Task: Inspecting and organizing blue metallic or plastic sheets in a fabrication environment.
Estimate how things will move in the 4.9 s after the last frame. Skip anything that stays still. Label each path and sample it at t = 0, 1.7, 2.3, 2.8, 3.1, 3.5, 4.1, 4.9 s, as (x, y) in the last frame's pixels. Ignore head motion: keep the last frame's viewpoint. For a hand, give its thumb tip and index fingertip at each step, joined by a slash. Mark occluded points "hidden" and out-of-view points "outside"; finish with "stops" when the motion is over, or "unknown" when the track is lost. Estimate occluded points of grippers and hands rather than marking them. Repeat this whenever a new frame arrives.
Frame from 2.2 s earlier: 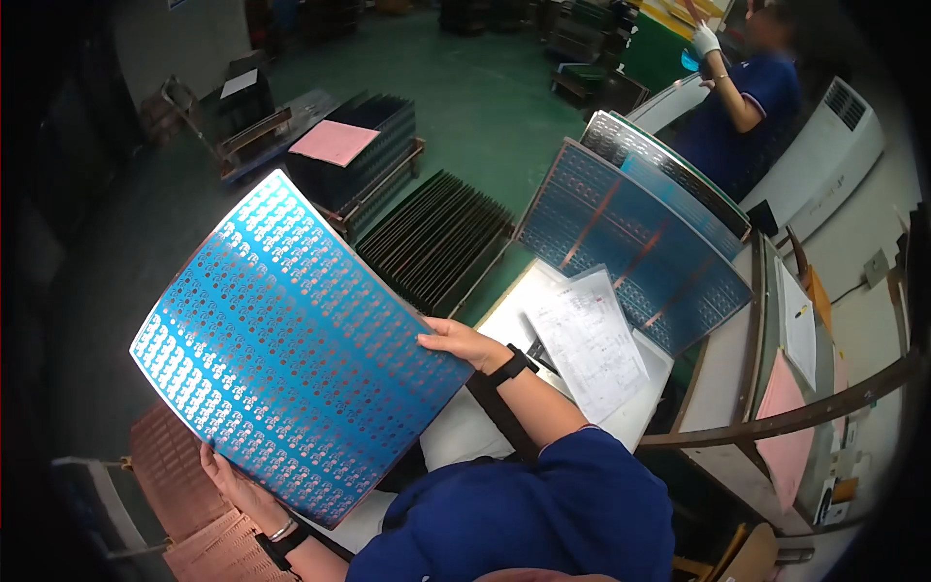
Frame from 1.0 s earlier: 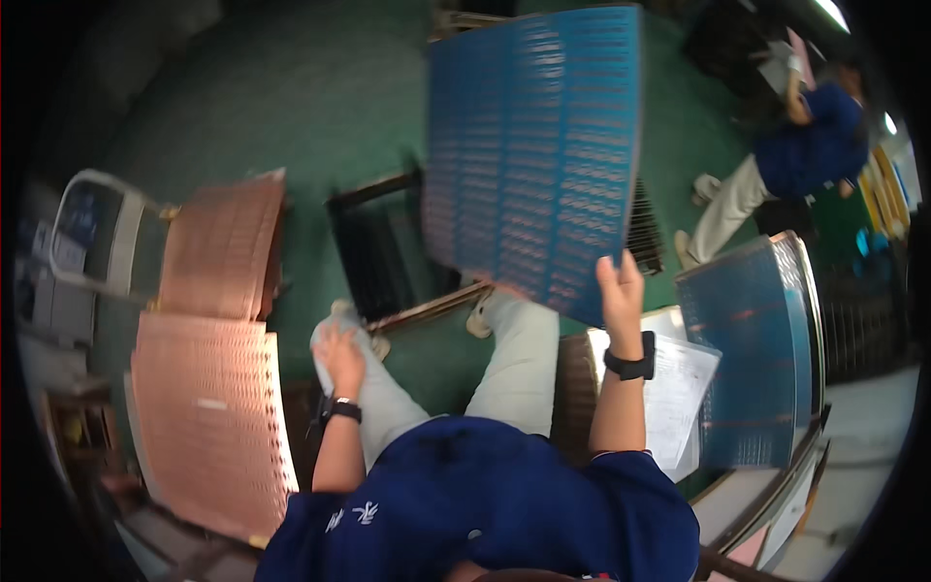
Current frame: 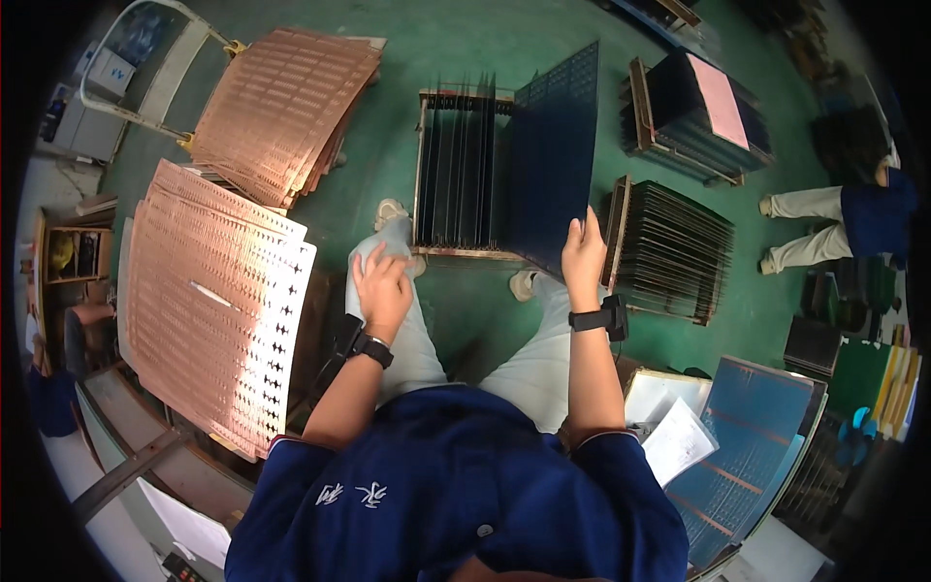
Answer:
blue circuit board panel: hidden (505, 154) (593, 159) (599, 233) (606, 249) (606, 229) (612, 254) (610, 254)
left hand: (398, 273)/(409, 268) (401, 282)/(412, 275) (407, 267)/(417, 261) (414, 223)/(434, 201) (408, 233)/(429, 206) (405, 250)/(428, 219) (386, 214)/(409, 196) (388, 229)/(400, 198)
right hand: (578, 221)/(585, 203) (491, 218)/(503, 190) (693, 253)/(683, 228) (706, 359)/(692, 326) (720, 367)/(699, 329) (713, 351)/(688, 335) (727, 332)/(718, 307) (721, 329)/(727, 315)

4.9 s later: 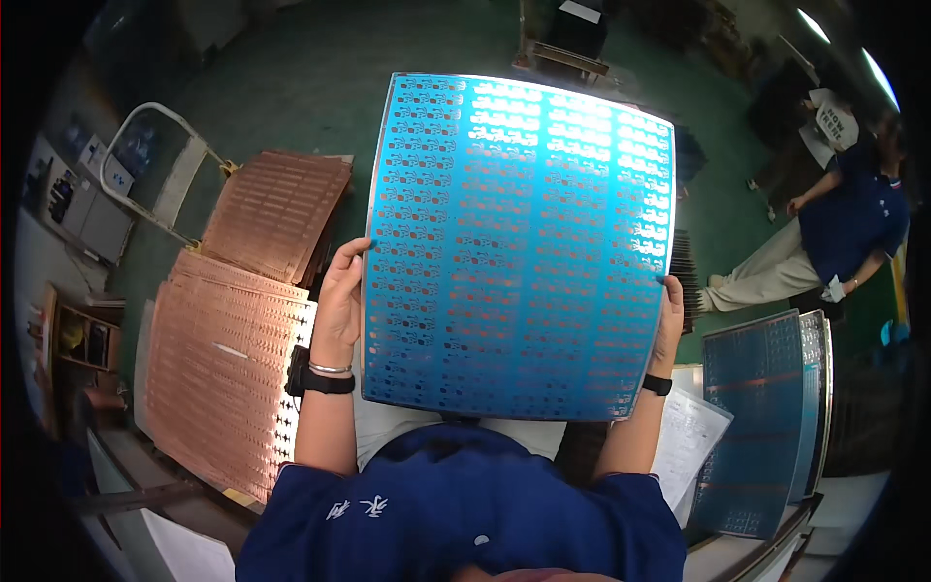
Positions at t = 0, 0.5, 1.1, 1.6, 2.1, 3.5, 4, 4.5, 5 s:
blue circuit board panel: (521, 247) (511, 249) (488, 242) (490, 251) (578, 194) (464, 211) hidden hidden hidden
left hand: (363, 259)/(369, 241) (356, 271)/(361, 257) (358, 272)/(356, 263) (368, 275)/(367, 270) (386, 318)/(383, 302) (380, 321)/(383, 316) stops
right hand: (661, 288)/(661, 275) (652, 296)/(647, 280) (616, 332)/(599, 316) (603, 345)/(593, 332) (640, 312)/(640, 293) (472, 251)/(478, 236) (478, 278)/(478, 251) (456, 281)/(461, 269) (500, 228)/(507, 239)

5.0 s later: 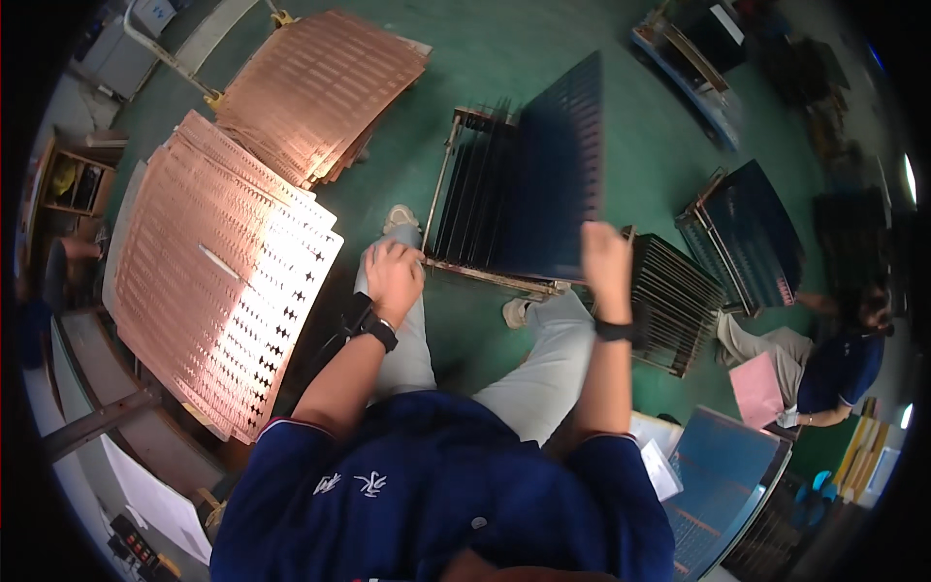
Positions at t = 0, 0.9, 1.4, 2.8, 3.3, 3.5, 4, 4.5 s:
blue circuit board panel: (553, 178) (598, 296) (600, 285) (613, 312) (617, 300) (613, 297) (679, 271) (581, 197)
left hand: (413, 263)/(421, 258) (433, 224)/(461, 218) (442, 232)/(471, 218) (441, 239)/(460, 203) (426, 238)/(441, 208) (425, 233)/(437, 209) (440, 252)/(446, 228) (409, 265)/(422, 256)
right hand: (591, 227)/(590, 239) (703, 402)/(686, 362) (686, 396)/(675, 363) (702, 387)/(706, 375) (695, 395)/(698, 380) (693, 398)/(698, 375) (672, 393)/(672, 374) (578, 278)/(590, 263)

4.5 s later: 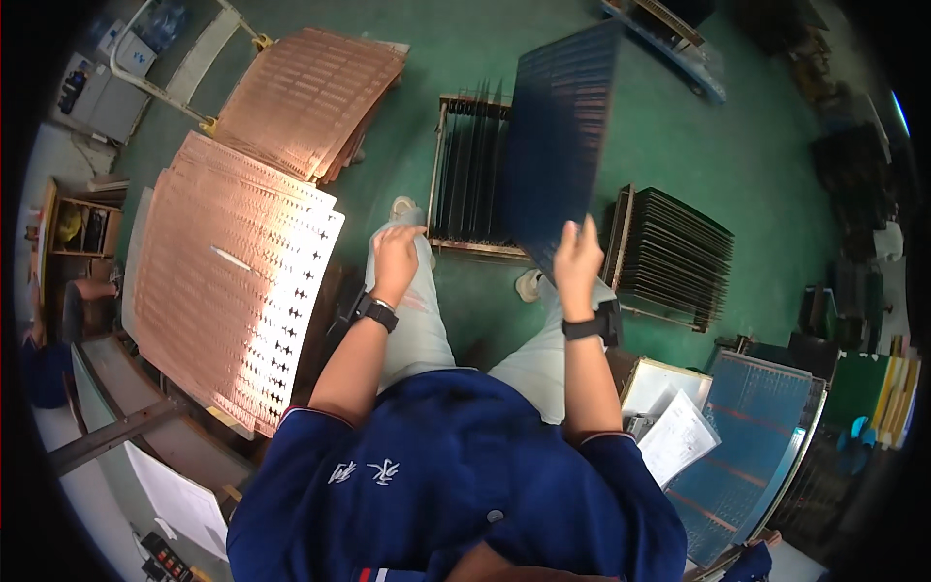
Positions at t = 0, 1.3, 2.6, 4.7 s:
blue circuit board panel: hidden hidden (584, 226) (642, 287)
left hand: (409, 241)/(420, 231) (415, 244)/(423, 241) (435, 194)/(450, 182) (509, 200)/(512, 167)
right hand: (571, 223)/(581, 208) (513, 212)/(515, 174) (713, 330)/(696, 301) (724, 344)/(724, 319)

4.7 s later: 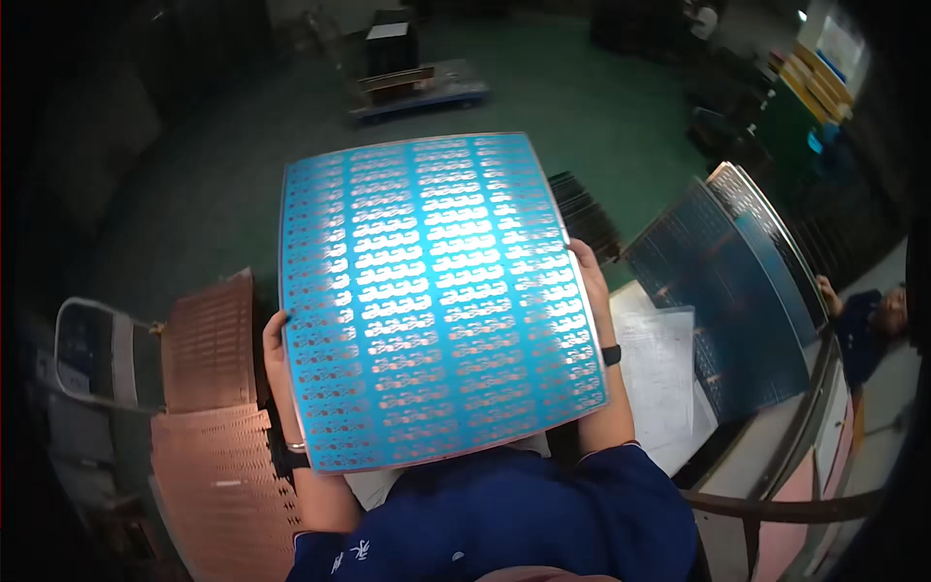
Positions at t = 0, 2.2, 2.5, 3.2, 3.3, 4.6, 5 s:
blue circuit board panel: (433, 298) (384, 287) (406, 300) (442, 312) (442, 312) (430, 189) (367, 243)
left hand: (297, 331)/(288, 312) (279, 377)/(285, 355) (280, 366)/(285, 352) (300, 352)/(296, 334) (298, 353)/(295, 335) (365, 381)/(362, 369) (347, 404)/(345, 394)
right hand: (573, 255)/(556, 241) (566, 252)/(544, 246) (556, 252)/(548, 235) (585, 261)/(588, 245) (585, 260)/(587, 245) (498, 283)/(492, 267) (424, 286)/(423, 270)

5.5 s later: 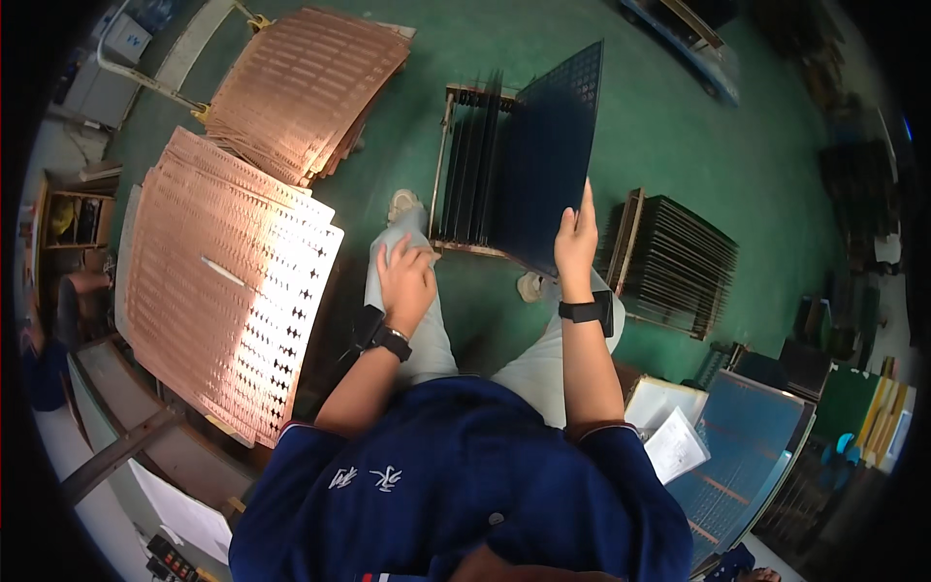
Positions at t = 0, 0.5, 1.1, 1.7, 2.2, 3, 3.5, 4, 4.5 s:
blue circuit board panel: hidden hidden hidden (568, 142) (618, 249) (645, 275) (598, 362) (628, 301) (627, 281)
left hand: (424, 264)/(434, 256) (420, 274)/(430, 266) (423, 274)/(433, 268) (426, 265)/(437, 262) (449, 218)/(469, 199) (446, 272)/(469, 228) (462, 248)/(471, 224) (426, 231)/(445, 185) (419, 228)/(431, 188)
right hand: (572, 204)/(591, 178) (507, 202)/(514, 177) (487, 218)/(494, 208) (629, 223)/(623, 240) (725, 382)/(709, 342) (735, 355)/(731, 328) (741, 351)/(749, 332) (736, 369)/(735, 342) (723, 365)/(729, 339)

